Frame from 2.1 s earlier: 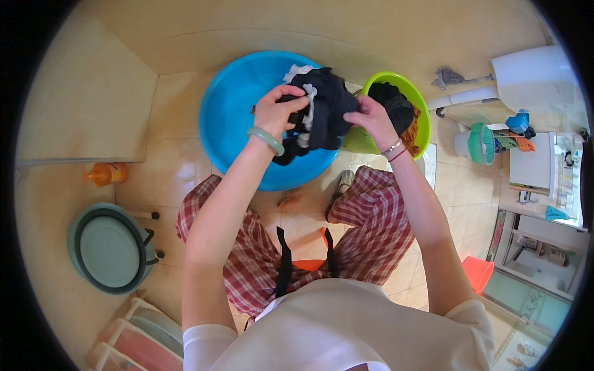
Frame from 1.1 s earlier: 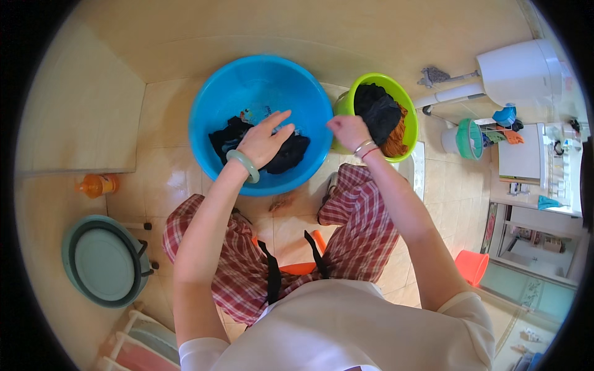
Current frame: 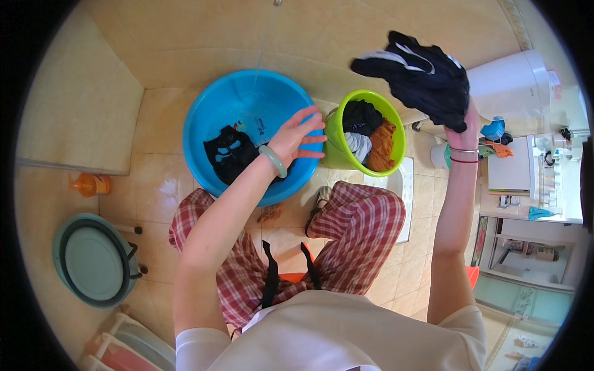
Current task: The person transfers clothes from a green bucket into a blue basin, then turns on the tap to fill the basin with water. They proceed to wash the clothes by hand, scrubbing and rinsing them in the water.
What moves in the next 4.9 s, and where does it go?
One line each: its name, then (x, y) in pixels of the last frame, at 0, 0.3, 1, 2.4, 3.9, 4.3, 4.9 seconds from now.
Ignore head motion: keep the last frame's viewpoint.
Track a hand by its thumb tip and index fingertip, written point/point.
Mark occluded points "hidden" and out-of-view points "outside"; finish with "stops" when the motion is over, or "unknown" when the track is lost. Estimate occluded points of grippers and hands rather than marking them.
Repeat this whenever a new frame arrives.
dark garment with white stripes: (422, 79) (318, 120) (289, 141) (289, 141) (289, 141) (289, 141) hidden
plain black garment: (362, 116) (362, 116) (362, 116) (363, 112) (245, 129) stops
rust-brown garment: (381, 147) (381, 147) (381, 147) (381, 147) (381, 147) (395, 138) (383, 145)
left hand: (317, 113)/(320, 112) (285, 117)/(281, 108) (259, 118)/(259, 108) (317, 126)/(315, 115) (236, 84)/(248, 81) (328, 118)/(335, 117) (308, 113)/(315, 113)
right hand: (465, 92)/(450, 83) (368, 102)/(360, 100) (322, 119)/(318, 112) (421, 87)/(413, 78) (373, 117)/(369, 117) (373, 148)/(381, 152) (386, 153)/(393, 153)

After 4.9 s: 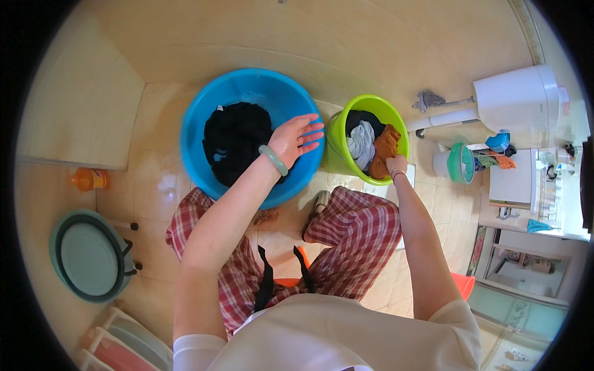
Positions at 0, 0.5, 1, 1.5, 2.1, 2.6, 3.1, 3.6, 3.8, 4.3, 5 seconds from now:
rust-brown garment: (384, 151) (434, 116) (315, 140) (261, 142) (230, 146) stops
light blue-gray garment: (361, 144) (361, 144) (361, 144) (361, 144) (361, 144) (353, 140) (398, 130) (312, 141) (280, 145) (263, 158) (263, 158)
navy garment with blue hem: hidden hidden hidden hidden hidden hidden hidden hidden (366, 141) (366, 141) (376, 133)
left hand: (308, 117)/(315, 117) (299, 116)/(307, 118) (267, 137)/(268, 130) (244, 108)/(247, 102) (300, 108)/(308, 105) (330, 125)/(332, 124) (325, 121)/(327, 120) (287, 109)/(302, 105) (268, 129)/(277, 124) (266, 113)/(279, 110) (346, 121)/(352, 122)
right hand: (386, 158)/(393, 158) (479, 116)/(471, 109) (343, 110)/(342, 105) (278, 149)/(279, 141) (365, 122)/(359, 123) (356, 153)/(366, 157) (437, 127)/(430, 122) (361, 112)/(356, 97) (323, 136)/(319, 119) (302, 128)/(289, 134) (373, 138)/(388, 136)

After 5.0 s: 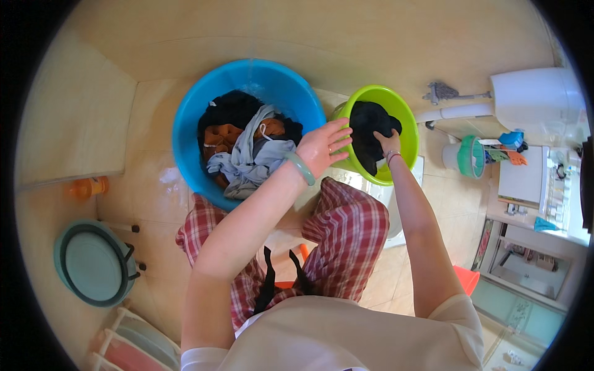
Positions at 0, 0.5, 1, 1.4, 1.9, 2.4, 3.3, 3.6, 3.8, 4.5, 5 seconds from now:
navy garment with blue hem: (373, 125) (369, 121) (451, 123) (270, 142) (228, 127) (217, 138) stops
brown-black garment: hidden (351, 153) (351, 153) (351, 153) (351, 153) (353, 153) (355, 154) (371, 147) (398, 136) (293, 149) (273, 114)
left hand: (333, 121)/(341, 120) (326, 126)/(333, 124) (316, 114)/(328, 120) (239, 131)/(273, 124) (208, 116)/(207, 107) (252, 98)/(266, 90) (339, 127)/(342, 126) (341, 126)/(343, 124) (348, 125)/(341, 115) (278, 126)/(277, 114) (273, 115)/(277, 110)
right hand: (370, 130)/(387, 127) (400, 123)/(400, 120) (544, 155)/(541, 132) (318, 119)/(325, 91) (246, 147)/(246, 133) (318, 103)/(301, 106) (346, 157)/(357, 147) (379, 145)/(382, 135) (417, 138)/(419, 119) (304, 126)/(320, 120) (301, 144)/(302, 138)

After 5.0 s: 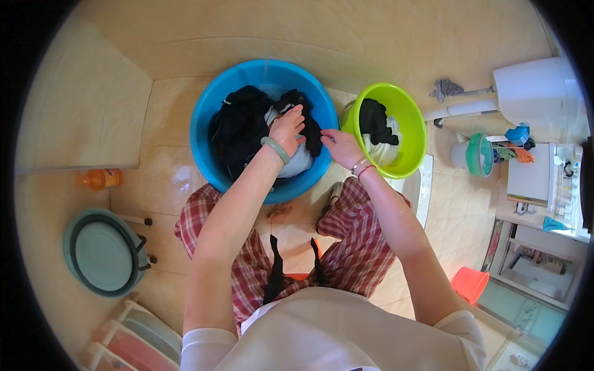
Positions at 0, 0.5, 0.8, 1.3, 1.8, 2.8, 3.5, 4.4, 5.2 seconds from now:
large black garment: (376, 122) (376, 122) (369, 117) (387, 118) (449, 128) (251, 119) (235, 124) stops
white garment: (384, 148) (384, 148) (384, 148) (384, 148) (384, 148) (384, 148) (384, 148) (386, 139) (431, 112)
left hand: (298, 109)/(300, 105) (322, 108)/(329, 106) (321, 114)/(328, 112) (326, 113)/(333, 113) (312, 105)/(315, 107) (228, 83)/(233, 77) (314, 90)/(326, 89) (355, 120)/(360, 121) (332, 98)/(368, 105)
right hand: (324, 138)/(324, 132) (372, 111)/(368, 110) (361, 118)/(377, 112) (410, 112)/(407, 115) (479, 123)/(465, 100) (276, 150)/(275, 132) (371, 94)/(349, 97) (398, 137)/(400, 137) (529, 128)/(524, 107)

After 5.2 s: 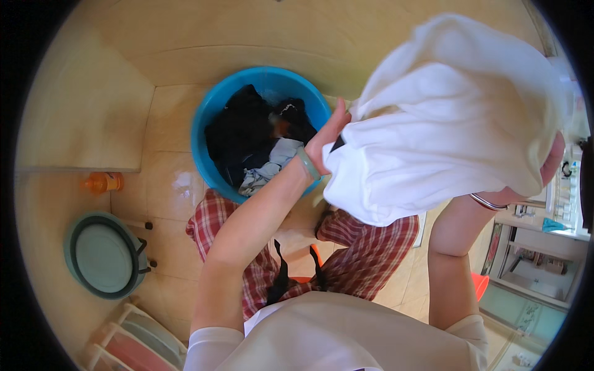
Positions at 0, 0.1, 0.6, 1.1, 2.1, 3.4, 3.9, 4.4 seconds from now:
white garment: (444, 125) (424, 112) (279, 125) (291, 147) (298, 154) stops
white and blue patterned garment: (372, 130) (372, 130) (372, 130) (372, 130) (368, 126) (282, 80) (263, 105) (254, 140)
left hand: (342, 105)/(378, 113) (332, 101)/(369, 103) (266, 105)/(277, 103) (295, 116)/(288, 115) (376, 127)/(368, 129) (282, 78)/(301, 79) (237, 102)/(236, 99) (265, 96)/(261, 96)
right hand: (536, 146)/(533, 126) (527, 128)/(526, 114) (327, 128)/(324, 121) (310, 152)/(309, 148) (360, 154)/(367, 158) (333, 120)/(329, 108) (330, 97)/(326, 95) (310, 109)/(297, 114)

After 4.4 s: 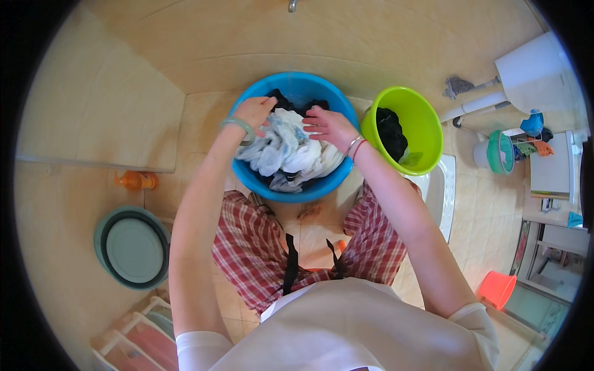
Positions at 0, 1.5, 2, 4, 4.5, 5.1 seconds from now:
dark navy garment: (391, 134) (436, 112) (345, 107) (331, 90) stops
small black garment: hidden (397, 111) (397, 111) (383, 121) (367, 119) (298, 99)
left hand: (276, 100)/(275, 101) (387, 104)/(376, 107) (363, 114)/(368, 102) (369, 119)/(371, 123) (350, 103)/(347, 102) (274, 88)/(267, 95)
right hand: (315, 108)/(307, 115) (472, 112)/(464, 97) (358, 105)/(365, 84) (404, 120)/(403, 121) (389, 99)/(392, 87) (343, 95)/(341, 87)

